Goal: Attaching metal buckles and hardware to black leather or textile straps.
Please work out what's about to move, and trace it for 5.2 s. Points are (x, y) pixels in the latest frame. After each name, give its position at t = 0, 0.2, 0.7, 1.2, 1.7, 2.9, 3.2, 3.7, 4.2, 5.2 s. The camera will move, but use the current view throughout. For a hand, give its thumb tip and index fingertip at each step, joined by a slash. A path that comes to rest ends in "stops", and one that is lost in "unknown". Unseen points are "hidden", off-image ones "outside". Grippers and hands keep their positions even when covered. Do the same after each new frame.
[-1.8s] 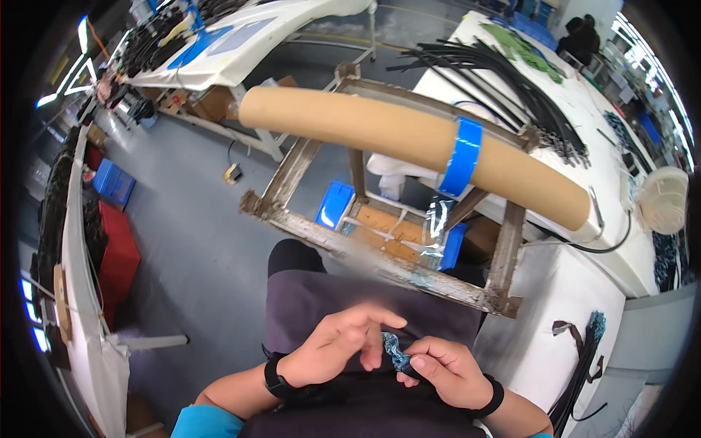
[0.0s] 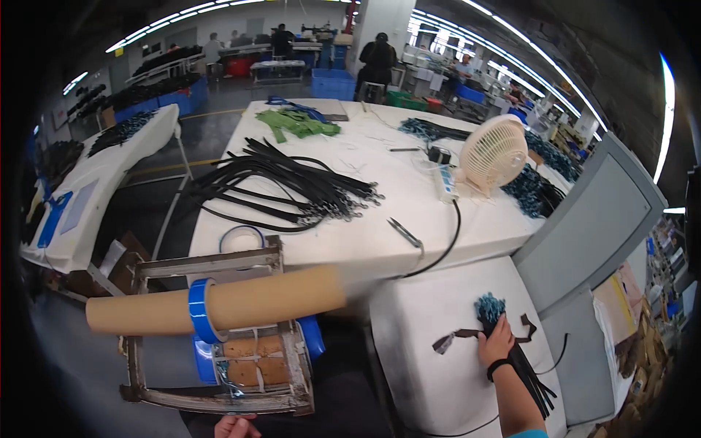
black strap with metal snap hook: (254, 223) (254, 223) (253, 224) (388, 175) (374, 399) outside outside outside outside outside
left hand: (243, 420)/(254, 418) (248, 421)/(254, 420) (237, 425)/(242, 421) (239, 425)/(243, 420) outside/(330, 435) outside outside outside outside (245, 381)/(262, 374)
right hand: (480, 336)/(504, 317) (463, 311)/(478, 289) (323, 233)/(316, 227) (409, 167)/(406, 167) (441, 375)/(438, 364) outside outside outside/(339, 425) outside outside

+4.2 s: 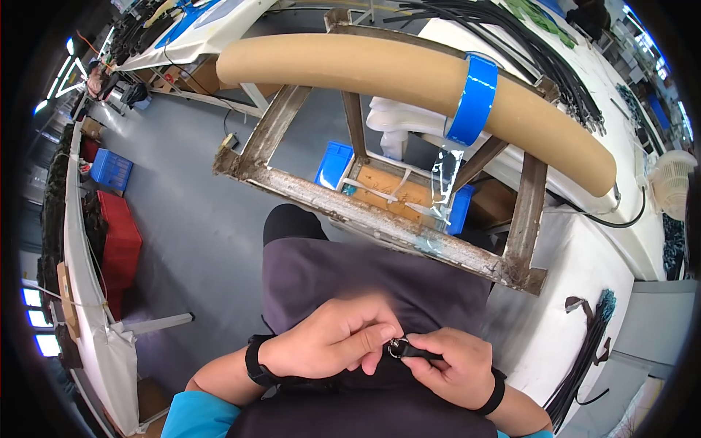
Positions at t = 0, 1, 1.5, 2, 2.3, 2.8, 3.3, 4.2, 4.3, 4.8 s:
black strap with metal snap hook: (416, 351) (440, 335) (439, 328) (441, 323) (429, 330) (432, 335) (432, 330) (431, 321) (433, 322) (439, 316)
left hand: (386, 329)/(393, 337) (438, 216)/(461, 219) (395, 285)/(410, 275) (413, 290)/(417, 276) (407, 257)/(398, 189) (423, 226)/(436, 203) (426, 212)/(449, 222) (402, 261)/(406, 236) (412, 259)/(414, 227) (409, 272)/(415, 246)
right hand: (405, 361)/(412, 337) (420, 352)/(424, 327) (418, 350)/(425, 321) (424, 340)/(434, 315) (417, 347)/(425, 321) (420, 347)/(428, 325) (418, 346)/(425, 320) (424, 340)/(431, 315) (425, 342)/(432, 317) (429, 335)/(438, 309)

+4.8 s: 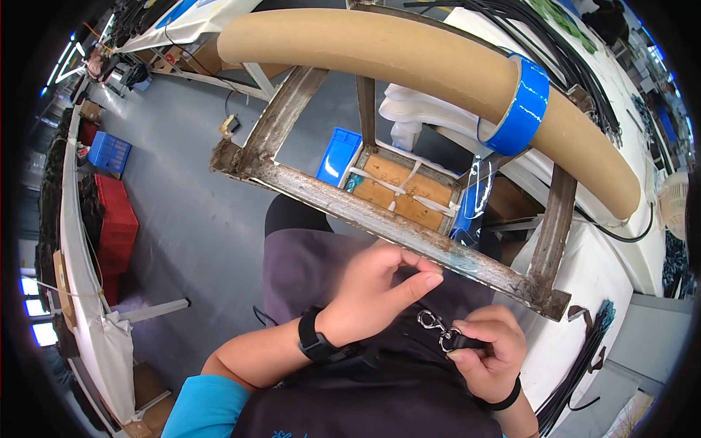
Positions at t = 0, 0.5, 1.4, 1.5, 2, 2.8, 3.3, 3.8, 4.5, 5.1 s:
black strap with metal snap hook: (464, 343) (446, 351) (437, 358) (433, 358) (431, 340) (416, 334) (418, 333) (424, 343) (417, 341) (412, 339)
left hand: (426, 282)/(435, 256) (434, 297)/(434, 270) (419, 313)/(410, 300) (419, 317)/(412, 305) (402, 333)/(410, 322) (398, 351)/(402, 343) (401, 348)/(406, 342) (399, 356)/(408, 345) (394, 344)/(402, 336) (409, 358)/(404, 346)
right hand: (443, 349)/(456, 324) (428, 358)/(445, 331) (422, 371)/(425, 344) (418, 372)/(422, 345) (418, 350)/(426, 326) (420, 346)/(418, 322) (422, 339)/(420, 333) (424, 338)/(425, 338) (421, 337)/(420, 338) (415, 342)/(414, 336)

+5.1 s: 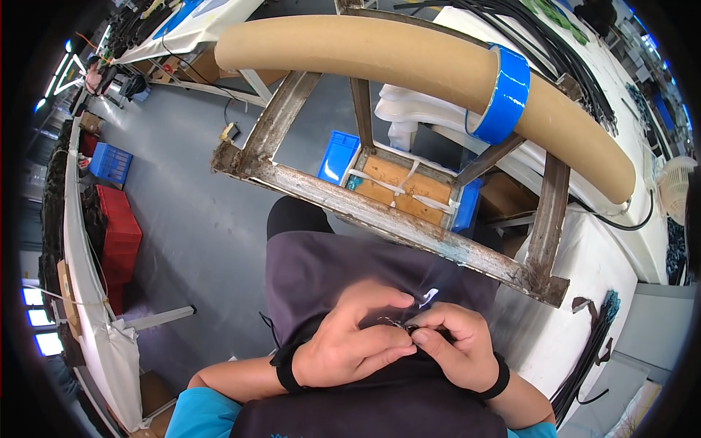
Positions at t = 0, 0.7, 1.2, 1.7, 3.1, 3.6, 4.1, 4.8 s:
black strap with metal snap hook: (412, 332) (411, 342) (417, 347) (425, 342) (437, 342) (431, 332) (428, 342) (429, 331)
left hand: (410, 350)/(404, 339) (399, 360)/(402, 283) (404, 337)/(413, 311) (409, 335)/(415, 325) (409, 326)/(414, 321) (404, 323)/(409, 316) (404, 312)/(412, 313) (403, 328)/(407, 320)
right hand: (415, 335)/(414, 329) (416, 341)/(412, 332) (404, 355)/(416, 336) (411, 351)/(425, 339) (415, 348)/(435, 331) (417, 344)/(427, 331) (418, 349)/(426, 332) (420, 334)/(428, 338)

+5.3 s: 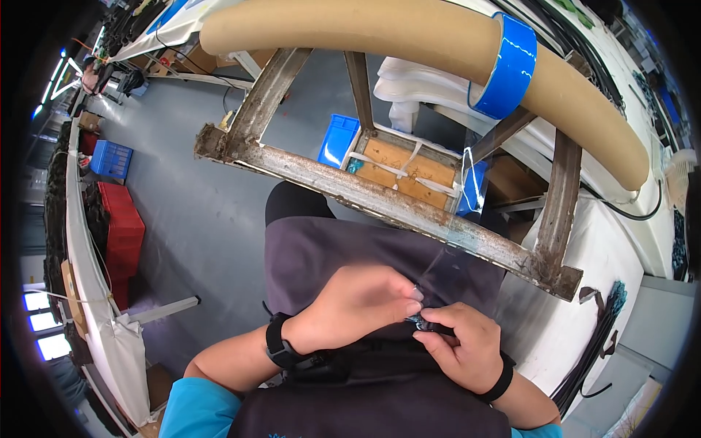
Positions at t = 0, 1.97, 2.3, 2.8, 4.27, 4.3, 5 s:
black strap with metal snap hook: (433, 326) (442, 316) (428, 315) (449, 334) (442, 335) (441, 336) (449, 317)
metal thread snips: hidden (646, 174) (646, 174) (646, 174) hidden hidden (632, 217)
left hand: (407, 311)/(414, 297) (399, 313)/(404, 302) (393, 317)/(403, 297) (391, 322)/(400, 303) (402, 335)/(407, 321) (401, 336)/(406, 321) (385, 303)/(390, 300)
right hand: (415, 337)/(427, 315) (427, 325)/(428, 301) (423, 326)/(427, 302) (604, 262)/(600, 258) (444, 324)/(439, 314) (439, 324)/(435, 314) (638, 218)/(627, 212)

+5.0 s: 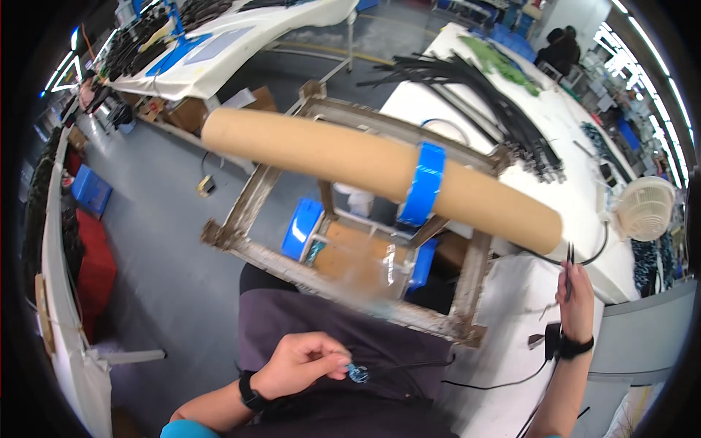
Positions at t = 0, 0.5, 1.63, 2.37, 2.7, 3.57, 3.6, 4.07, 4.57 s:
black strap with metal snap hook: (394, 369) (398, 373) (578, 432) (561, 391) hidden hidden hidden hidden hidden
black strap with metal snap hook: hidden hidden (468, 114) (468, 114) (468, 114) (477, 129) (475, 130) (539, 148) (646, 216)
metal thread snips: (570, 268) (574, 214) (574, 224) stops
left hand: (341, 358)/(346, 356) (343, 366)/(351, 357) (312, 325)/(329, 332) (332, 332)/(340, 328) (347, 323)/(348, 324) (319, 306)/(324, 304) (321, 307)/(326, 305) (292, 342)/(304, 332) unknown
right hand: (576, 267)/(565, 265) (578, 220)/(586, 211) (606, 412)/(605, 401) (581, 351)/(586, 349) (569, 343)/(587, 341) (502, 173)/(510, 171) (501, 174)/(509, 173) (553, 180)/(553, 181) unknown

